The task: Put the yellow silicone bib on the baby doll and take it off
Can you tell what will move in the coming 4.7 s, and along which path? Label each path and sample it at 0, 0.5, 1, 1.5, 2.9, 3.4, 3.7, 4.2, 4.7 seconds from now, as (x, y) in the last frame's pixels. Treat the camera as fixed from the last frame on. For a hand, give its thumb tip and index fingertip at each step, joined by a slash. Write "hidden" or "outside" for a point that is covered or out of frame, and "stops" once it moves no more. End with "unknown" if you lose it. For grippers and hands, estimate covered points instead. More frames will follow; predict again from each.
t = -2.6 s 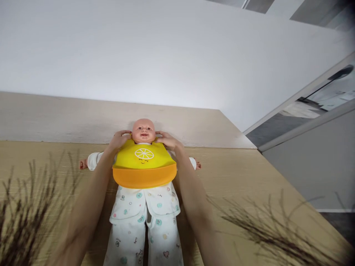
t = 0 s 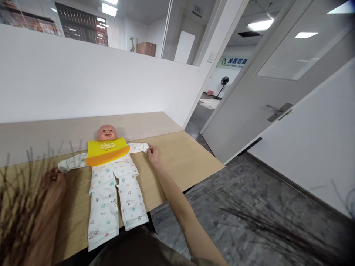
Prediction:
right hand: (148, 148)/(149, 151) (147, 166)/(145, 165) (146, 166)/(144, 166) (146, 166)/(144, 167) (146, 168)/(144, 168) (146, 154)/(147, 153) (145, 150)/(146, 148) (151, 150)/(150, 150) (146, 150)/(147, 149)

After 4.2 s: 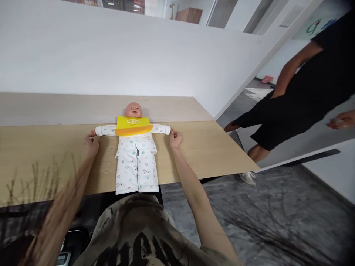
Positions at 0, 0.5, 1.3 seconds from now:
left hand: (98, 134)/(99, 137) (99, 127)/(105, 133) (97, 142)/(91, 136)

